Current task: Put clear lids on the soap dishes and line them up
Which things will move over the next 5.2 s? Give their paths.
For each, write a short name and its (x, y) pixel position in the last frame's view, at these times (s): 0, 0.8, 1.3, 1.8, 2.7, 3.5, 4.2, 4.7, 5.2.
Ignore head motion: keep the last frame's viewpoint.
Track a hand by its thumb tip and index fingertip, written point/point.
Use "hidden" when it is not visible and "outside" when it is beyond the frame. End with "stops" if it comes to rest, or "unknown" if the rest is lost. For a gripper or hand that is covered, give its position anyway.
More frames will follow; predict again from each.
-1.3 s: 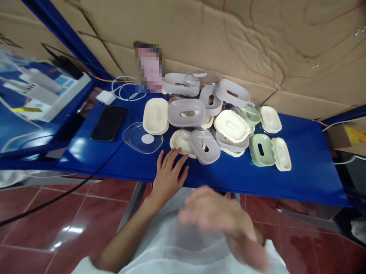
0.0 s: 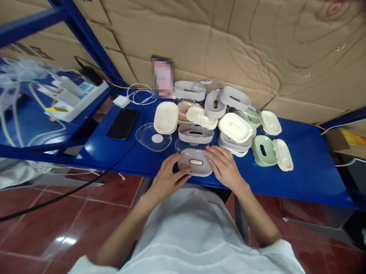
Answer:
lilac slotted soap dish: (196, 162) (195, 159) (195, 160) (222, 165) (308, 167) stops
clear lid with sticker: (189, 146) (195, 158) (195, 159) (223, 164) (309, 165) stops
lilac slotted soap dish: (196, 134) (196, 134) (196, 134) (196, 134) (196, 134) (196, 134) (203, 136) (237, 166) (211, 171)
cream soap dish base: (166, 118) (166, 118) (166, 118) (166, 118) (166, 118) (166, 118) (166, 118) (168, 132) (174, 159)
clear lid with sticker: (154, 137) (154, 137) (154, 137) (154, 137) (177, 153) (198, 160) (204, 155) stops
left hand: (187, 173)/(191, 168) (188, 172)/(187, 153) (188, 174)/(186, 156) (177, 167)/(175, 151) (172, 172)/(172, 169) (183, 173)/(190, 167) (193, 175)/(195, 170) (173, 155)/(177, 143) (180, 178)/(187, 171)
right hand: (211, 162)/(202, 152) (206, 175)/(194, 168) (202, 175)/(193, 165) (224, 181)/(234, 162) (240, 171)/(242, 157) (214, 157)/(207, 145) (212, 147)/(209, 145) (263, 166)/(249, 161) (219, 172)/(220, 159)

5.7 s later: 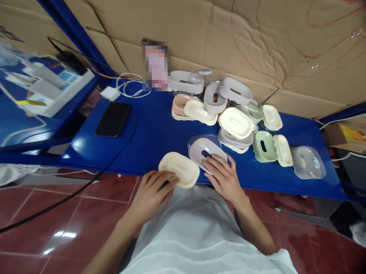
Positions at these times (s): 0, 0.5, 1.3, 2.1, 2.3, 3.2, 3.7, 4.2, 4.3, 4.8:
lilac slotted soap dish: (206, 155) (197, 169) (185, 168) (191, 166) (191, 167) (277, 141) (295, 126) stops
cream soap dish base: (179, 169) (197, 172) (184, 168) hidden hidden hidden hidden hidden hidden hidden
clear lid with sticker: (201, 140) (201, 140) (206, 147) (191, 164) (191, 165) (280, 138) (297, 124) stops
green slotted soap dish: (264, 146) (264, 146) (264, 146) (264, 146) (264, 146) (264, 146) (264, 146) (275, 157) (270, 164) (195, 157)
left hand: (171, 185)/(179, 181) (188, 183)/(194, 174) (177, 182)/(179, 165) (186, 180)/(184, 157) (186, 181)/(184, 159) (189, 174)/(193, 159) (189, 167)/(193, 161) (191, 171)/(197, 163) (199, 177)/(206, 167) (183, 172)/(192, 165)
right hand: (207, 175)/(203, 164) (200, 189)/(193, 179) (216, 162)/(214, 147) (204, 177)/(193, 171) (203, 180)/(193, 173) (269, 157)/(294, 135) (287, 132)/(300, 129) (274, 170)/(272, 163) (268, 178)/(264, 172) (272, 166)/(275, 161)

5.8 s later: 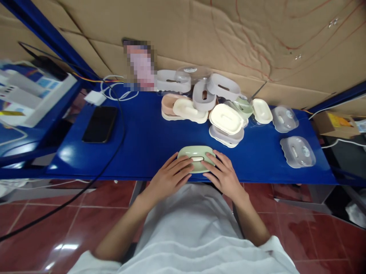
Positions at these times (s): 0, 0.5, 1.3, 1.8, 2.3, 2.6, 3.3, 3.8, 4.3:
green slotted soap dish: (196, 159) (192, 159) (192, 158) (193, 158) (195, 158) (196, 160) (272, 147) stops
clear lid with sticker: (242, 104) (242, 109) (202, 162) (195, 158) (196, 159) (198, 159) (274, 146) stops
cream soap dish base: (226, 119) (226, 119) (226, 119) (226, 119) (226, 119) (226, 119) (226, 119) (227, 117) (203, 152)
lilac slotted soap dish: (204, 95) (204, 95) (204, 95) (204, 95) (204, 95) (204, 95) (204, 95) (205, 94) (198, 111)
left hand: (189, 175)/(196, 169) (184, 171)/(187, 167) (185, 171)/(183, 151) (186, 171)/(181, 148) (186, 172)/(185, 153) (187, 174)/(187, 155) (185, 144)/(190, 131) (208, 110)/(208, 99) (193, 131)/(197, 118)
right hand: (206, 174)/(201, 162) (237, 120)/(244, 111) (219, 165)/(206, 158) (203, 172)/(200, 154) (204, 173)/(204, 157) (204, 176)/(203, 158) (246, 145)/(246, 133) (231, 130)/(228, 127) (210, 165)/(206, 159)

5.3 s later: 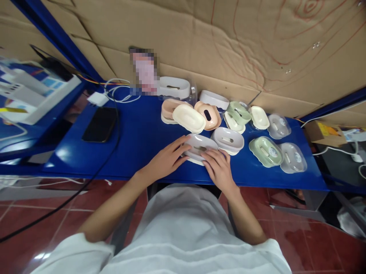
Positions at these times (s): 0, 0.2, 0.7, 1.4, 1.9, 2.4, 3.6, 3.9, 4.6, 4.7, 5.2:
cream soap dish base: (196, 161) (196, 158) (187, 155) (170, 168) (185, 163) (184, 164) hidden hidden hidden hidden hidden
lilac slotted soap dish: (201, 148) (198, 151) (187, 154) (170, 168) (184, 163) (183, 163) (188, 164) (268, 139) (298, 139) stops
clear lid with sticker: (193, 92) (193, 92) (193, 92) (193, 92) (198, 90) (196, 155) (188, 163) (270, 138) (298, 138) stops
lilac soap dish with cream base: (228, 140) (228, 140) (228, 140) (228, 140) (228, 140) (228, 140) (228, 140) (228, 140) (228, 140) (228, 140) (205, 161)
cream soap dish base: (189, 118) (189, 118) (186, 118) (175, 140) (177, 137) stops
left hand: (188, 157)/(193, 150) (187, 160)/(190, 153) (179, 166)/(179, 160) (159, 182)/(160, 177) (178, 175)/(177, 170) (175, 174)/(173, 154) (176, 175)/(178, 159) (175, 172)/(177, 155) (178, 168)/(183, 162) (184, 167)/(190, 162) (195, 174)/(202, 164)
right hand: (204, 162)/(200, 154) (201, 165)/(197, 158) (196, 136)/(196, 123) (187, 149)/(183, 142) (196, 87)/(204, 85) (211, 154)/(206, 151) (193, 178)/(189, 160) (258, 156)/(286, 137) (301, 134)/(307, 130) (272, 144)/(272, 132) (207, 176)/(201, 166)

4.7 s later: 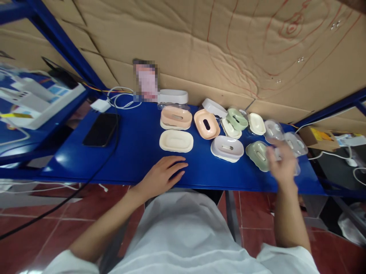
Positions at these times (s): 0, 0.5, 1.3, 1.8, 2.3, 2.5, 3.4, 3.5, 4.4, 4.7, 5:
lilac soap dish with cream base: (227, 148) (201, 164) (190, 165) (189, 165) (189, 165) (189, 165) (189, 164) (189, 165) (188, 166) stops
clear lid with sticker: (173, 107) (173, 107) (173, 107) (173, 106) (181, 104) (184, 108) (179, 112) (179, 111) (189, 165) stops
left hand: (182, 171)/(188, 166) (193, 178)/(200, 168) (184, 179)/(187, 170) (184, 180)/(187, 170) (184, 179)/(187, 170) (184, 179)/(188, 171) (184, 179)/(187, 170) (183, 179)/(186, 170) (182, 179)/(180, 156) (182, 181)/(183, 159) (182, 181)/(184, 160)
right hand: (267, 148)/(267, 136) (205, 179)/(199, 170) (168, 110)/(165, 109) (172, 108)/(167, 106) (177, 102)/(179, 98) (180, 99)/(181, 99) (176, 116)/(176, 109) (180, 115)/(180, 105) (194, 180)/(186, 168) (194, 182)/(187, 169) (195, 184)/(186, 170)

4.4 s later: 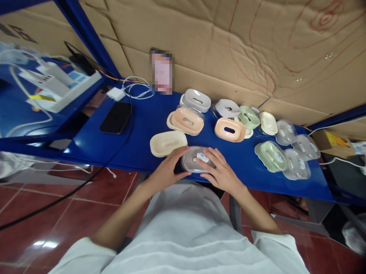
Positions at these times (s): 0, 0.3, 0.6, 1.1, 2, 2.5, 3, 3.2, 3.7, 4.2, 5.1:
lilac soap dish with cream base: (198, 160) (199, 161) (198, 162) (198, 164) (152, 133) (149, 130) (144, 134) stops
clear lid with sticker: (199, 158) (200, 160) (200, 161) (199, 162) (151, 130) (148, 127) (143, 131) stops
cream soap dish base: (169, 144) (169, 144) (169, 144) (169, 144) (172, 146) (192, 153) (193, 152) (193, 154) (193, 155) (191, 156) hidden
peach slotted soap dish: (188, 121) (188, 121) (188, 121) (188, 121) (188, 121) (188, 121) (195, 120) (203, 135) (193, 152) (191, 155) (191, 156)
clear lid with sticker: (190, 114) (190, 114) (190, 114) (190, 114) (190, 114) (190, 114) (190, 114) (190, 114) (190, 114) (189, 121) (187, 155)
left hand: (191, 172)/(191, 149) (190, 173)/(194, 152) (190, 174)/(194, 153) (190, 175)/(194, 154) (154, 146)/(139, 128) (153, 143)/(137, 124) (171, 157)/(173, 144) (186, 166)/(189, 162) (184, 164)/(188, 156) (185, 166)/(184, 160) (187, 167)/(184, 147)
right hand: (202, 174)/(195, 161) (202, 175)/(196, 162) (203, 177)/(195, 163) (203, 178)/(195, 164) (180, 172)/(174, 157) (210, 153)/(201, 147) (197, 132)/(196, 126) (211, 148)/(208, 141) (203, 167)/(194, 161) (194, 129)/(193, 114) (201, 168)/(194, 155)

